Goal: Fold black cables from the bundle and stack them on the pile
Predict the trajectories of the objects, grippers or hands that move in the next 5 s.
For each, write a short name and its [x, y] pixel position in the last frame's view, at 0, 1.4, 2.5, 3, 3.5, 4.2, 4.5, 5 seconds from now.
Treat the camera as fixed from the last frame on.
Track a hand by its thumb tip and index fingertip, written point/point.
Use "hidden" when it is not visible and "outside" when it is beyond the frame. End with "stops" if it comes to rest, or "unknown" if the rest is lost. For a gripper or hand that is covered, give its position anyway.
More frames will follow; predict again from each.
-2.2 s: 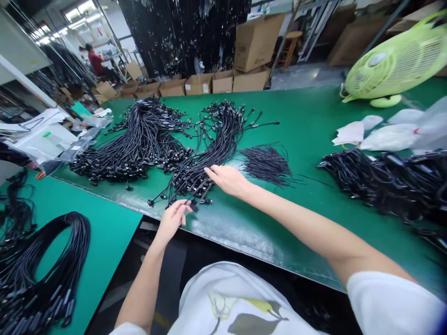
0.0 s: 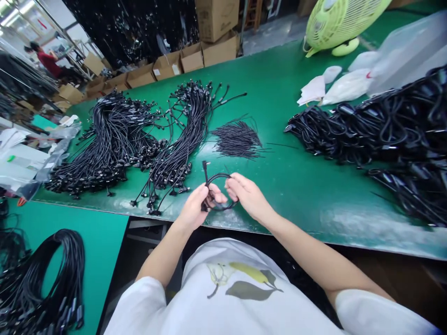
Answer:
black cable: [218, 189] [234, 202] [238, 211] [226, 186] [221, 188] [224, 191] [227, 195] [224, 199]
black twist tie: [281, 145] [281, 145] [281, 145] [287, 156] [218, 194] hidden hidden hidden
left hand: [209, 188]/[217, 195] [238, 202]/[239, 211] [233, 211]/[232, 219] [226, 188]/[227, 196] [220, 190]/[224, 184] [220, 197]/[224, 184] [226, 200]/[232, 205] [229, 202]/[230, 200]
right hand: [227, 177]/[227, 184] [226, 174]/[229, 183] [244, 198]/[246, 198] [287, 156]/[289, 156] [227, 201]/[226, 204] [225, 203]/[222, 204] [226, 212]/[225, 208] [231, 199]/[231, 202]

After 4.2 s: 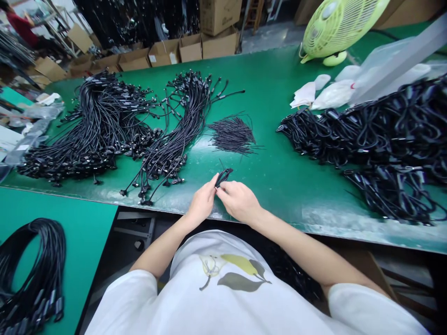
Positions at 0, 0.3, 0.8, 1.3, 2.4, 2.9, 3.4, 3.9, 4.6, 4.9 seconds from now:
black cable: [220, 181] [223, 186] [219, 189] [216, 181] [226, 180] [216, 193] [207, 183] [218, 189] [225, 189] [228, 194]
left hand: [215, 188]/[220, 175] [222, 190]/[226, 195] [224, 192]/[226, 190] [210, 188]/[222, 186] [221, 195]/[229, 200] [218, 184]/[224, 190] [187, 168]/[214, 177] [221, 198]/[220, 187] [228, 190]/[227, 197] [230, 189]/[235, 201]
right hand: [220, 193]/[217, 194] [221, 201]/[219, 198] [226, 190]/[225, 193] [220, 173]/[224, 183] [228, 184]/[230, 192] [220, 195]/[228, 202] [218, 194]/[217, 186] [222, 194]/[228, 193] [223, 181]/[222, 173] [230, 184]/[224, 180]

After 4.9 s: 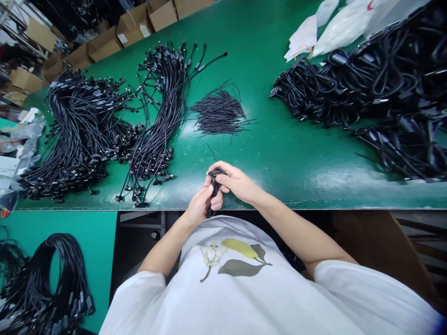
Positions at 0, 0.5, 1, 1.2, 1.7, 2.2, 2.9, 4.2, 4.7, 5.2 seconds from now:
black cable: [213, 189] [213, 184] [211, 177] [209, 175] [213, 174] [212, 174] [212, 173] [225, 188] [237, 176] [240, 184]
left hand: [213, 184]/[223, 193] [209, 180]/[220, 184] [211, 180]/[202, 162] [211, 180]/[208, 164] [209, 176]/[212, 166] [207, 172]/[214, 168] [205, 171]/[209, 166] [226, 194]/[235, 197] [239, 189]/[242, 192] [238, 179]/[246, 172]
right hand: [212, 178]/[207, 174] [215, 174]/[205, 167] [219, 174]/[210, 166] [217, 175]/[209, 168] [220, 172]/[211, 170] [217, 169]/[219, 162] [219, 169]/[213, 173] [222, 161]/[219, 163] [232, 177]/[227, 172] [241, 190]/[237, 188]

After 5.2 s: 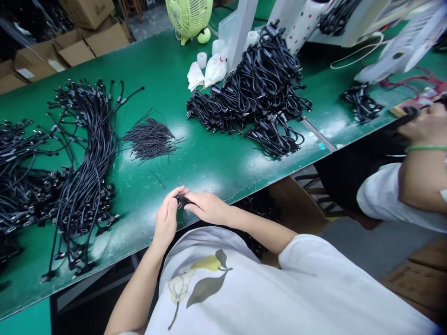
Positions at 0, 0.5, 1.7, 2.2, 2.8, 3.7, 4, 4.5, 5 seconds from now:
black cable: [182, 201] [190, 196] hidden hidden hidden hidden hidden hidden hidden
black cable: hidden hidden [90, 204] [25, 180] [117, 184] [94, 223] [84, 217] [117, 232] [133, 222]
left hand: [176, 198]/[183, 189] [186, 198]/[189, 184] [72, 264]/[96, 254] [68, 270]/[95, 258] [36, 262]/[42, 263] [45, 259]/[50, 246] [52, 250]/[64, 244] [105, 240]/[124, 239] [133, 221]/[142, 222]
right hand: [184, 206]/[183, 204] [183, 205]/[191, 191] [73, 199]/[75, 193] [60, 134]/[88, 116] [179, 149]/[168, 138] [162, 181]/[164, 180] [170, 175]/[172, 172] [119, 221]/[123, 207] [121, 210]/[123, 204]

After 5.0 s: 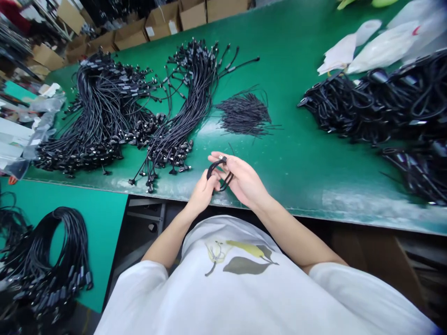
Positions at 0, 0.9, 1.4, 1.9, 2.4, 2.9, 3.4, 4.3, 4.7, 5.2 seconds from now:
black cable: [219, 175] [229, 182] [229, 182] [226, 195] [224, 170] [218, 170] [222, 168] [213, 165] [219, 176] [230, 169]
black twist tie: [233, 149] [233, 149] [233, 149] [233, 149] [233, 149] [232, 167] [218, 173] hidden hidden hidden
left hand: [218, 174]/[219, 180] [233, 180]/[238, 190] [227, 176]/[232, 189] [232, 185]/[229, 198] [223, 175]/[224, 183] [218, 172]/[223, 173] [217, 175]/[222, 168] [211, 167]/[216, 160] [217, 180]/[225, 180] [231, 192]/[238, 197]
right hand: [226, 157]/[217, 156] [225, 146]/[223, 158] [221, 146]/[224, 152] [237, 186]/[231, 184] [241, 157]/[242, 158] [235, 170]/[234, 170] [220, 182]/[220, 182] [214, 168]/[217, 176] [224, 172]/[227, 182] [230, 172]/[235, 182]

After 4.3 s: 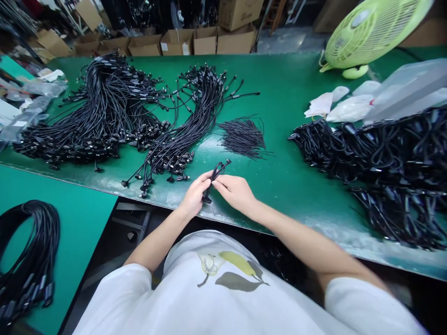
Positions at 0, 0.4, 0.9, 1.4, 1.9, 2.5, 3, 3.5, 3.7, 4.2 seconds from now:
black cable: [214, 178] [218, 189] [230, 184] [230, 188] [231, 188] [233, 195] [247, 206] [439, 197] [446, 213] hidden
left hand: [213, 179]/[217, 174] [217, 192]/[225, 194] [230, 207]/[236, 212] [233, 192]/[237, 193] [236, 183]/[234, 191] [241, 184]/[241, 191] [253, 198]/[250, 217] [242, 189]/[241, 191] [229, 188]/[229, 188] [166, 160]/[164, 153]
right hand: [214, 181]/[215, 189] [223, 187]/[224, 196] [229, 187]/[232, 197] [226, 194]/[228, 205] [230, 180]/[235, 158] [242, 173]/[236, 170] [248, 210]/[247, 199] [439, 209]/[440, 197] [441, 210]/[442, 199] [251, 178]/[245, 178]

